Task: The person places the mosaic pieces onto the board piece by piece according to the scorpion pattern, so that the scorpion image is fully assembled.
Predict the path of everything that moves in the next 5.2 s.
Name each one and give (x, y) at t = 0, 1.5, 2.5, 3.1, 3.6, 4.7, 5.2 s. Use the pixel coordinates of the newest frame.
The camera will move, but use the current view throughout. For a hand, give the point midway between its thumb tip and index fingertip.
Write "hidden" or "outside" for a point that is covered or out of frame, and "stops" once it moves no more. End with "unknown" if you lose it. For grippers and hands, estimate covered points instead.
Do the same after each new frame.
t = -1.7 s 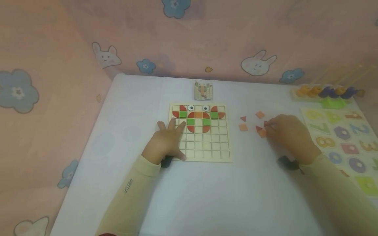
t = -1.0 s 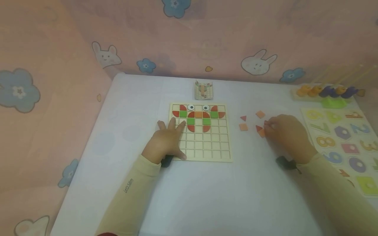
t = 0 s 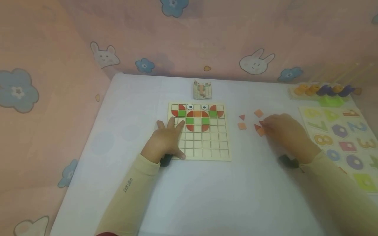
red quarter-circle tile: (262, 123) (198, 141) stops
orange square tile: (242, 126) (242, 126) (242, 126) (242, 126) (243, 128) (199, 120) (197, 120)
right hand: (266, 125) (204, 145) (210, 144) (248, 128) (249, 130) (207, 125) (203, 125)

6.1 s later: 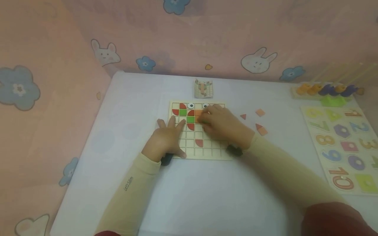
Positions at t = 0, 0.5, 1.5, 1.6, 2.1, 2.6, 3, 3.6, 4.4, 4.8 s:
orange square tile: (260, 113) (260, 113) (260, 114) (260, 114) (229, 120) (198, 126) stops
right hand: (205, 123) (260, 118) (264, 117) (265, 118) (233, 122) (205, 131) (204, 131) (229, 127) (266, 133) (260, 129)

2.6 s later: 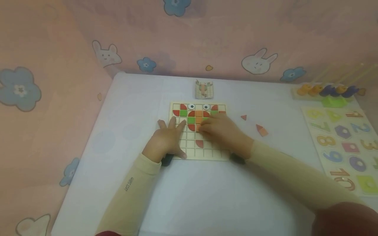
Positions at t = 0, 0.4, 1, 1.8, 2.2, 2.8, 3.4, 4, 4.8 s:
orange square tile: (263, 132) (263, 132) (263, 132) (262, 132) (258, 128) (200, 136) stops
right hand: (206, 132) (204, 132) (230, 128) (267, 134) (261, 130) (207, 140) (207, 139) (236, 115) (250, 119)

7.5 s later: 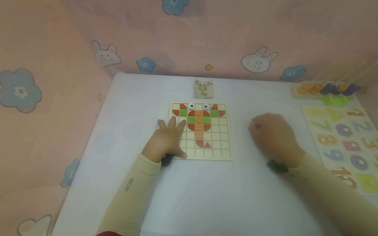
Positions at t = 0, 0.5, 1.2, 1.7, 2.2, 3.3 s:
red triangle tile: hidden (256, 126) (232, 134) (208, 151) stops
right hand: (256, 125) (261, 127) (238, 137) (215, 155) (214, 154) (215, 149)

